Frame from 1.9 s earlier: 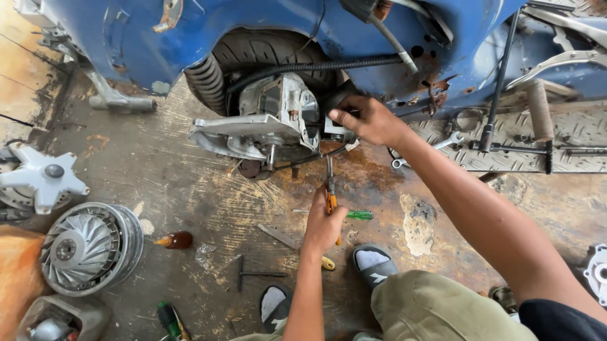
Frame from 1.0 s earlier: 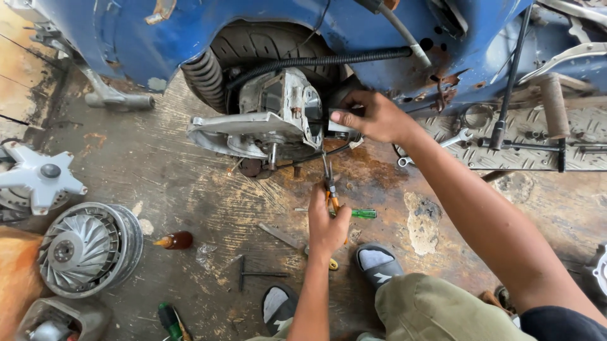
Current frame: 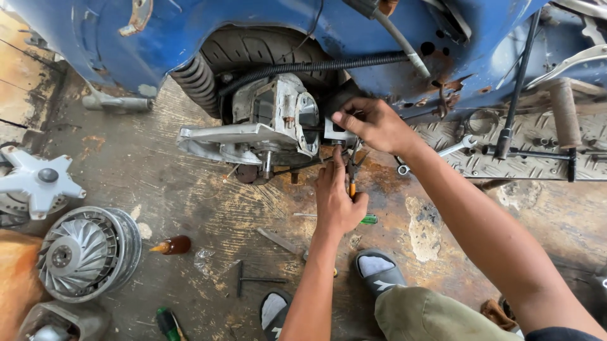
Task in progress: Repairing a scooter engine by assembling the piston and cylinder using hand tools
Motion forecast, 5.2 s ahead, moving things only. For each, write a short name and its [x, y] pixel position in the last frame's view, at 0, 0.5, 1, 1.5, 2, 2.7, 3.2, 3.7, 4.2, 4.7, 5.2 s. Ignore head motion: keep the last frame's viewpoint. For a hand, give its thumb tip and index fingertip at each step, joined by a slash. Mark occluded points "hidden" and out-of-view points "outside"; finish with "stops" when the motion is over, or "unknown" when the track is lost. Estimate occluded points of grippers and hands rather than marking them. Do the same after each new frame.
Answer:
orange-handled circlip pliers: [351, 170] [353, 166] [357, 177] [352, 175] [352, 187] [344, 188] [346, 184] [344, 185] [342, 187] stops
left hand: [358, 194]/[334, 145] [358, 190]/[334, 143] [365, 198]/[339, 152] [356, 195]/[335, 148] [357, 207]/[337, 162] [352, 207]/[331, 163] [353, 203]/[333, 160] [350, 206]/[331, 161] [349, 206]/[330, 164] [352, 207]/[336, 182] [352, 212]/[338, 185]
right hand: [334, 117]/[339, 119] [334, 119]/[340, 120] [335, 118]/[340, 119] [335, 119]/[342, 121] [336, 119]/[342, 119] [336, 118]/[342, 121] [335, 118]/[341, 123] [341, 147]/[343, 118] [342, 142]/[345, 117] [353, 121]/[344, 114] [341, 110]/[340, 113]

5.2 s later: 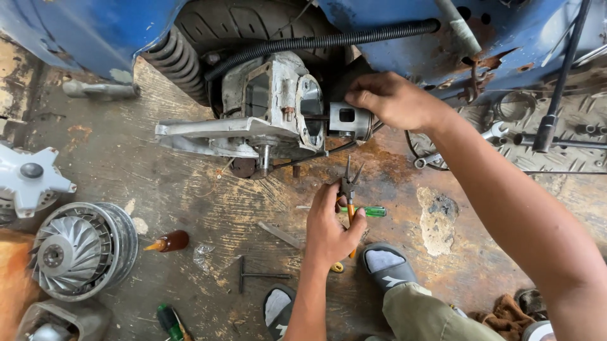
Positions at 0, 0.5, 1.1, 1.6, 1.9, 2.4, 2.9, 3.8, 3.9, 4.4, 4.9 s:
orange-handled circlip pliers: [348, 188] [347, 189] [349, 190] [342, 194] [335, 197] [338, 197] [337, 197] [335, 191] [342, 186] [347, 176] [350, 167]
left hand: [361, 212]/[346, 181] [360, 213]/[345, 181] [360, 213]/[345, 181] [356, 215]/[339, 185] [349, 218]/[336, 189] [353, 219]/[340, 191] [351, 218]/[338, 190] [363, 214]/[340, 194] [346, 202]/[340, 187] [342, 198]/[344, 191] [344, 187]/[347, 184]
right hand: [349, 95]/[347, 98] [348, 99]/[352, 100] [351, 99]/[352, 93] [342, 142]/[358, 94] [346, 138]/[361, 98] [363, 136]/[364, 87] [349, 97]/[354, 107] [379, 172]/[383, 165] [367, 211]/[365, 204] [359, 203]/[356, 206] [362, 193]/[357, 196]

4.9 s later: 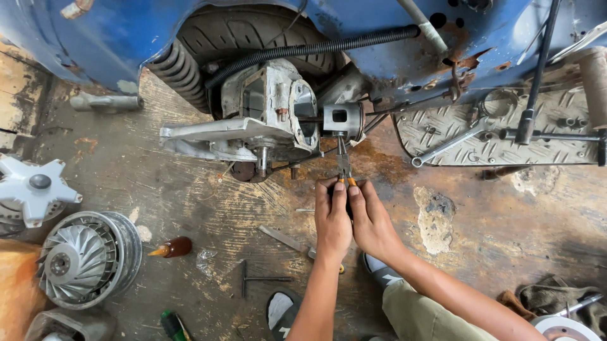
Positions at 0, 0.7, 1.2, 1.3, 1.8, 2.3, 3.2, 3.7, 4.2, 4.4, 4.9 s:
orange-handled circlip pliers: [344, 167] [344, 157] [343, 164] [341, 166] [338, 187] [356, 194] [348, 159] [346, 157] [341, 153] stops
left hand: [339, 186]/[343, 183] [342, 172]/[344, 175] [343, 176]/[348, 184] [341, 178]/[347, 186] [336, 204]/[338, 206] [321, 184]/[326, 178] [341, 170]/[350, 174] [340, 183]/[342, 181] [339, 164]/[346, 176] [339, 166]/[346, 179] [340, 165]/[347, 183]
right hand: [356, 190]/[352, 195] [354, 178]/[346, 189] [352, 187]/[344, 199] [351, 190]/[342, 202] [353, 207]/[347, 217] [372, 208]/[362, 219] [364, 179]/[350, 186] [356, 173]/[351, 178] [349, 173]/[346, 180] [349, 173]/[345, 182] [346, 175]/[331, 187]

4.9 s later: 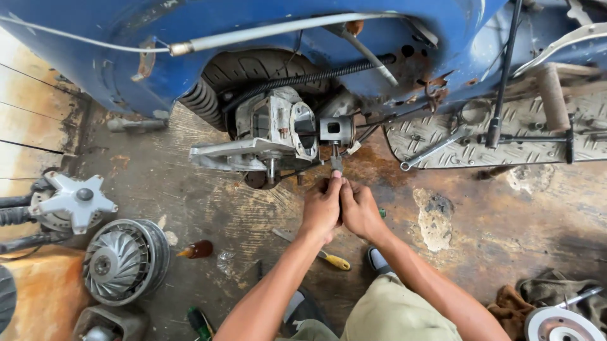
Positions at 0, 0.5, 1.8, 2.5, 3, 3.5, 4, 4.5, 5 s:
orange-handled circlip pliers: [336, 164] [336, 169] [338, 165] [338, 162] [337, 163] [337, 165] [335, 165] [338, 169] [340, 189]
left hand: [336, 172]/[344, 188] [336, 178]/[346, 193] [334, 177]/[345, 189] [329, 174]/[342, 175] [330, 171]/[344, 174] [331, 174]/[344, 187] [329, 175]/[339, 195] [331, 180]/[343, 193] [332, 195]/[336, 210]
right hand: [342, 180]/[331, 192] [342, 184]/[334, 199] [347, 181]/[338, 190] [343, 176]/[341, 185] [340, 175]/[337, 183] [340, 179]/[331, 190] [342, 180]/[334, 193] [343, 180]/[335, 191] [350, 200]/[352, 206]

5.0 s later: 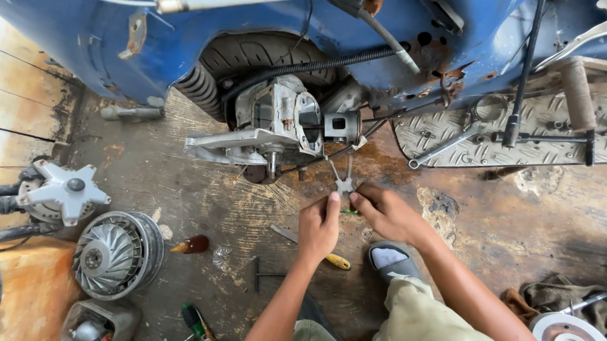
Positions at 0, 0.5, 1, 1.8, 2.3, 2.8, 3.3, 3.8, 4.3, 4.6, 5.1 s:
orange-handled circlip pliers: [343, 187] [344, 220] [335, 200] [324, 198] stops
silver engine piston: [341, 126] [343, 128] [342, 128] [343, 130] [337, 120] [329, 118] [337, 125] stops
left hand: [336, 193]/[338, 209] [341, 218]/[326, 235] [334, 198]/[322, 193] [356, 162]/[339, 147] [366, 154]/[337, 137] [360, 156]/[331, 133] [359, 157]/[335, 138] [357, 159]/[338, 139] [357, 161]/[338, 144] [360, 158]/[335, 146] [349, 156]/[329, 141]
right hand: [354, 198]/[356, 204] [353, 111]/[349, 109] [348, 118]/[347, 117] [359, 112]/[346, 115] [355, 99]/[344, 103] [351, 96]/[347, 95] [346, 102]/[348, 102] [341, 110]/[349, 106] [339, 114]/[351, 108] [341, 114]/[350, 105] [337, 112]/[347, 102]

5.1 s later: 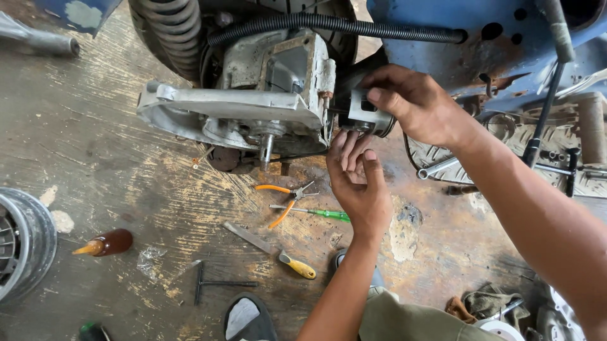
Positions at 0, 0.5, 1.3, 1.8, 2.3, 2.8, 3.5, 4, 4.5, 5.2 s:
left hand: [371, 152]/[343, 130] [381, 156]/[348, 117] [378, 158]/[352, 120] [379, 158]/[351, 119] [380, 156]/[349, 116] [377, 149]/[345, 115] [379, 153]/[352, 137] [381, 155]/[362, 134] [389, 159]/[359, 138] [364, 148]/[350, 139]
right hand: [372, 93]/[368, 85] [372, 94]/[355, 89] [369, 95]/[354, 89] [369, 96]/[356, 89] [368, 96]/[354, 90] [371, 94]/[362, 82] [369, 97]/[364, 97] stops

